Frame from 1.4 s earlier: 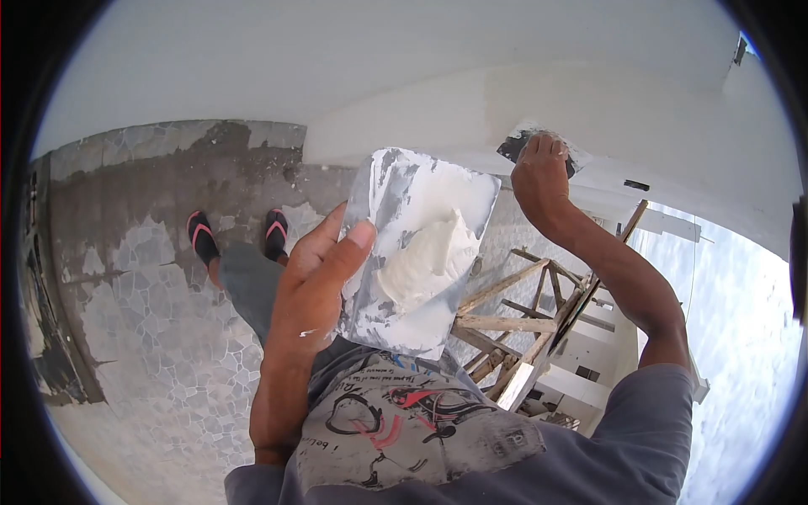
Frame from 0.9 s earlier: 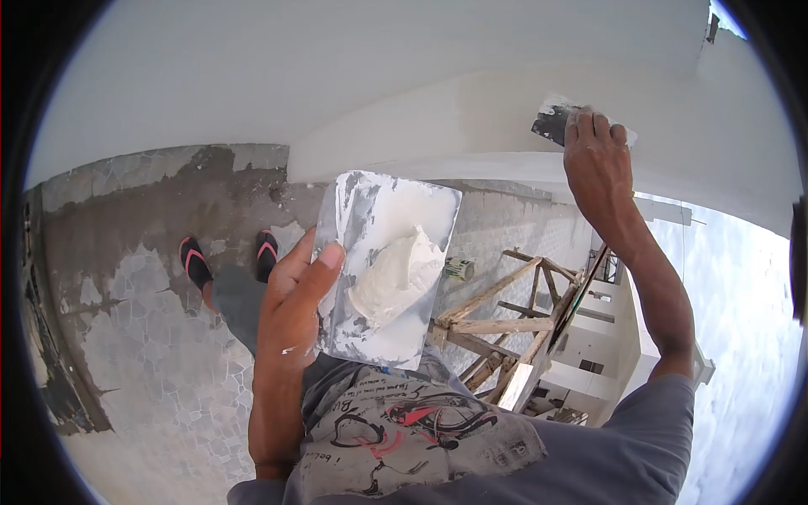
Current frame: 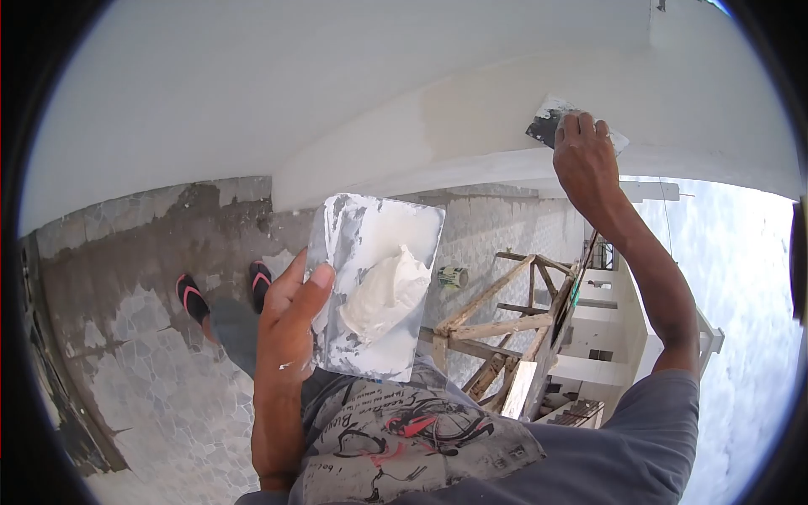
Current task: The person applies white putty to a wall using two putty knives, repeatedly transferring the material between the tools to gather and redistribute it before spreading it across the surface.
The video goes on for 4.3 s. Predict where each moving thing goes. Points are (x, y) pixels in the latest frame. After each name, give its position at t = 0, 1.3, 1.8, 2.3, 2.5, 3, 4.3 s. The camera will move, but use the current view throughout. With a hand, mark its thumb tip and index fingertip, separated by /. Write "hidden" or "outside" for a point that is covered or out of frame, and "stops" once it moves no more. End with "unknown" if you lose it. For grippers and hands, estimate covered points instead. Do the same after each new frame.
metal putty knife with rounded corner: (374, 285) (359, 285) (356, 287) (354, 285) (373, 284) (363, 288) (346, 249)
dark rectangular putty knife: (572, 129) (541, 85) (549, 79) (574, 150) (644, 84) (581, 122) (522, 190)
lump of white putty: (385, 294) (370, 295) (368, 298) (365, 295) (383, 296) (374, 299) (361, 255)
left hand: (322, 269)/(339, 237) (306, 269)/(326, 239) (304, 269)/(327, 240) (306, 263)/(328, 236) (326, 262)/(347, 234) (316, 268)/(338, 239) (299, 221)/(314, 200)
right hand: (572, 145)/(570, 128) (557, 90)/(550, 78) (580, 87)/(556, 67) (609, 156)/(581, 135) (664, 115)/(659, 91) (602, 144)/(596, 115) (547, 207)/(537, 186)

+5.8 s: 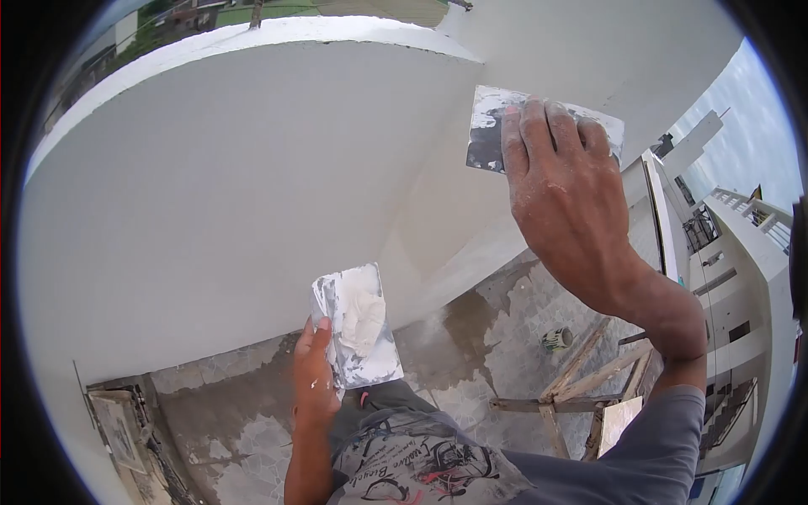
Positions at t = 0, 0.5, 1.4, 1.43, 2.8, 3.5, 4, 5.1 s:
dark rectangular putty knife: (540, 131) (526, 177) (581, 50) (581, 53) (521, 169) (512, 199) (433, 315) (563, 40)
right hand: (540, 166)/(517, 121) (525, 199)/(523, 180) (568, 68)/(565, 46) (566, 75)/(563, 54) (521, 199)/(511, 174) (508, 223)/(505, 199) (447, 331)/(435, 316) (557, 63)/(552, 50)

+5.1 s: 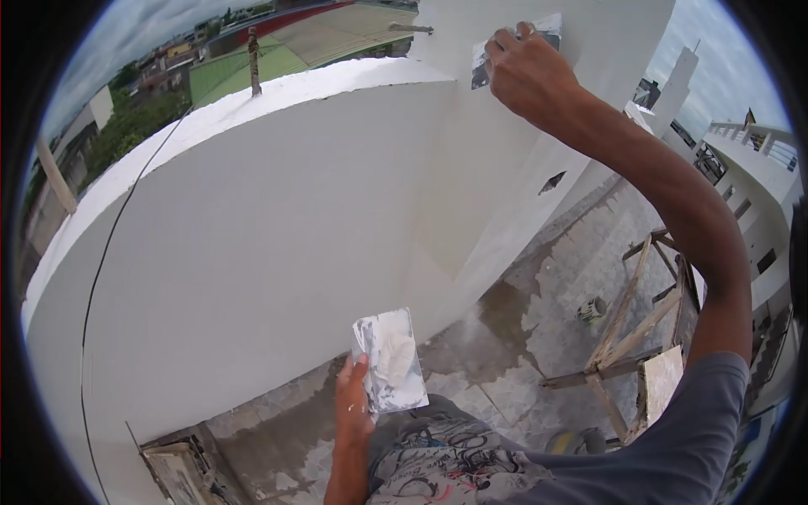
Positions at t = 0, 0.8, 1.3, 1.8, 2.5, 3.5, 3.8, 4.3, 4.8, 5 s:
metal putty knife with rounded corner: (389, 360) (385, 359) (384, 361) (375, 365) (361, 373) (379, 399) (388, 403) (395, 410) (396, 414) (388, 406)
dark rectangular putty knife: (515, 50) (469, 273) (458, 343) (437, 335) (441, 346) (433, 399) (430, 404) (423, 398) stops
lump of white putty: (395, 356) (391, 353) (388, 354) (378, 358) (367, 367) (400, 393) (403, 403) (400, 396) (397, 391) (396, 385)
left hand: (364, 357)/(372, 342) (358, 359)/(365, 342) (355, 358)/(361, 349) (352, 366)/(354, 355) (341, 382)/(332, 371) (391, 422)/(376, 411) (404, 427)/(385, 413) (416, 434)/(395, 421) (441, 440)/(393, 418) (424, 447)/(393, 418)
right hand: (514, 77)/(507, 63) (506, 289)/(490, 271) (469, 344)/(459, 338) (446, 330)/(438, 333) (444, 344)/(440, 346) (437, 395)/(428, 392) (430, 396)/(418, 392) (426, 384)/(414, 382) (422, 380)/(407, 377) (423, 375)/(407, 372)

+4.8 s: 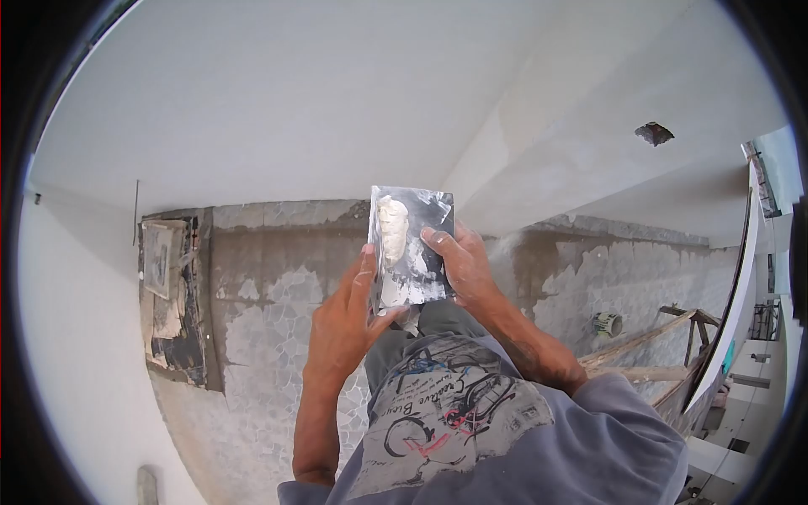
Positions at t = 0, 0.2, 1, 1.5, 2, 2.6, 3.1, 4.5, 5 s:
metal putty knife with rounded corner: (374, 250) (371, 236) (372, 253) (343, 267) (346, 261) (348, 250) (366, 253) (360, 253) (359, 221)
dark rectangular putty knife: (414, 247) (414, 243) (423, 227) (430, 200) (420, 203) (372, 252) (405, 256) (400, 248) (418, 170)
lump of white putty: (393, 227) (395, 217) (406, 199) (402, 185) (390, 193) (344, 235) hidden (371, 251) (362, 212)
left hand: (401, 312)/(368, 251) (379, 309)/(367, 249) (353, 292)/(354, 257) (313, 268)/(323, 250) (317, 259)/(332, 244) (323, 247)/(341, 228) (345, 248)/(363, 228) (342, 251)/(352, 238) (345, 226)/(355, 224)
right hand: (426, 231)/(414, 220) (430, 223)/(416, 213) (444, 214)/(432, 209) (441, 218)/(434, 199) (425, 231)/(426, 210) (395, 280)/(356, 251) (423, 286)/(387, 261) (431, 252)/(385, 262) (419, 160)/(415, 159)

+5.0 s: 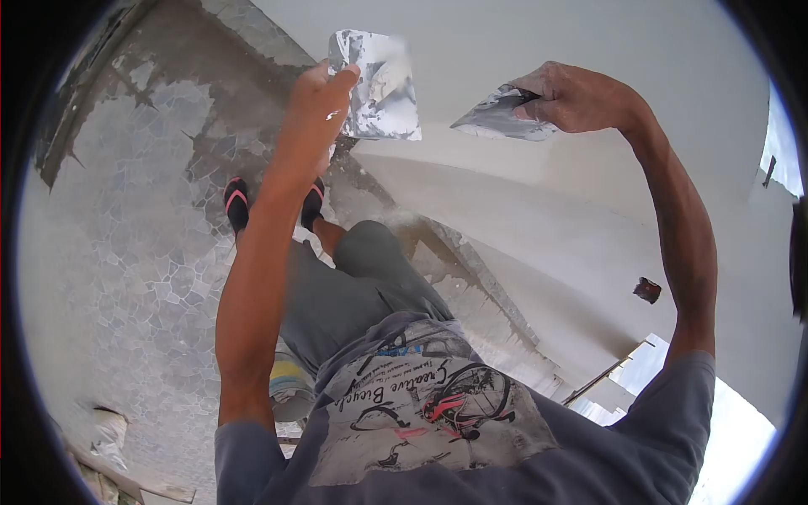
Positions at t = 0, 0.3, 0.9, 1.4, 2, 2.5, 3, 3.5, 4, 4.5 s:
metal putty knife with rounded corner: (374, 86) (336, 158) (337, 181) (321, 177) (321, 177) (326, 177) (332, 175) (331, 184) (320, 194) (311, 195)
dark rectangular putty knife: (508, 114) (551, 113) (538, 123) (539, 148) (539, 180) (560, 128) (558, 166) (534, 123) (530, 123) (521, 149)
lump of white putty: (391, 78) (347, 150) (349, 176) (334, 170) (334, 172) (339, 172) (345, 171) (343, 181) (331, 192) (322, 192)
left hand: (355, 72)/(359, 83) (313, 150)/(323, 141) (314, 172)/(329, 167) (297, 169)/(313, 161) (298, 169)/(312, 155) (299, 168)/(314, 155) (305, 164)/(323, 154) (302, 175)/(320, 163) (293, 188)/(311, 175) (283, 189)/(303, 173)
right hand: (530, 111)/(515, 102) (559, 109)/(548, 108) (553, 124)/(546, 121) (551, 141)/(548, 138) (540, 191)/(539, 186) (579, 140)/(574, 136) (572, 178)/(566, 171) (550, 135)/(540, 132) (546, 127)/(544, 123) (537, 157)/(537, 154)

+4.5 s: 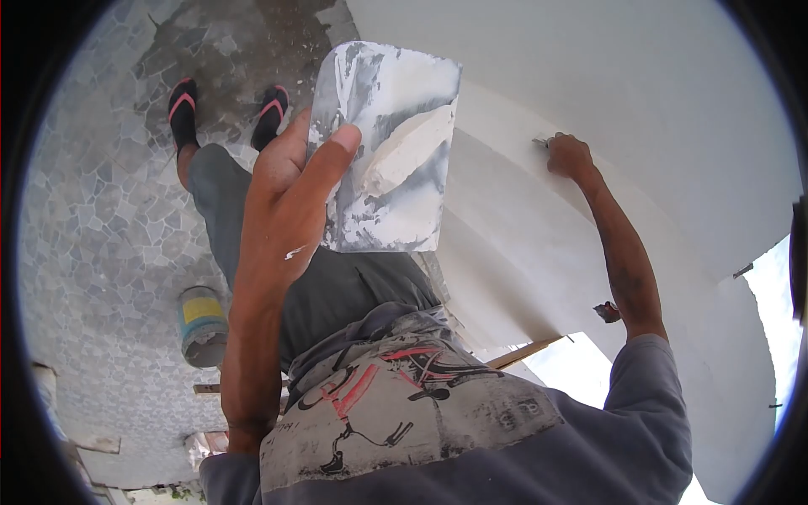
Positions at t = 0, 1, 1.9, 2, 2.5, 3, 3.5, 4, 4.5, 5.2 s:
metal putty knife with rounded corner: (385, 146) (401, 147) (390, 172) (384, 170) (370, 172) (373, 170) (379, 159) (420, 134) (418, 128) (383, 77)
dark rectangular putty knife: (544, 144) (532, 207) (571, 147) (571, 148) (556, 118) (542, 128) (508, 171) (551, 170) (482, 186) (557, 102)
lump of white putty: (408, 149) (426, 155) (414, 179) (407, 177) (391, 178) (394, 177) (402, 165) (441, 135) (439, 130) (400, 76)
left hand: (346, 124)/(368, 103) (356, 120)/(378, 94) (342, 151)/(364, 117) (338, 152)/(360, 118) (327, 156)/(343, 124) (330, 154)/(351, 124) (336, 138)/(354, 114) (391, 121)/(392, 101) (396, 116)/(398, 98) (366, 57)/(358, 50)
right hand: (559, 158)/(557, 155) (530, 221)/(531, 202) (586, 163)/(578, 155) (587, 163)/(578, 154) (576, 130)/(568, 124) (555, 143)/(553, 139) (516, 187)/(518, 182) (580, 189)/(557, 151) (521, 203)/(481, 180) (574, 107)/(565, 103)

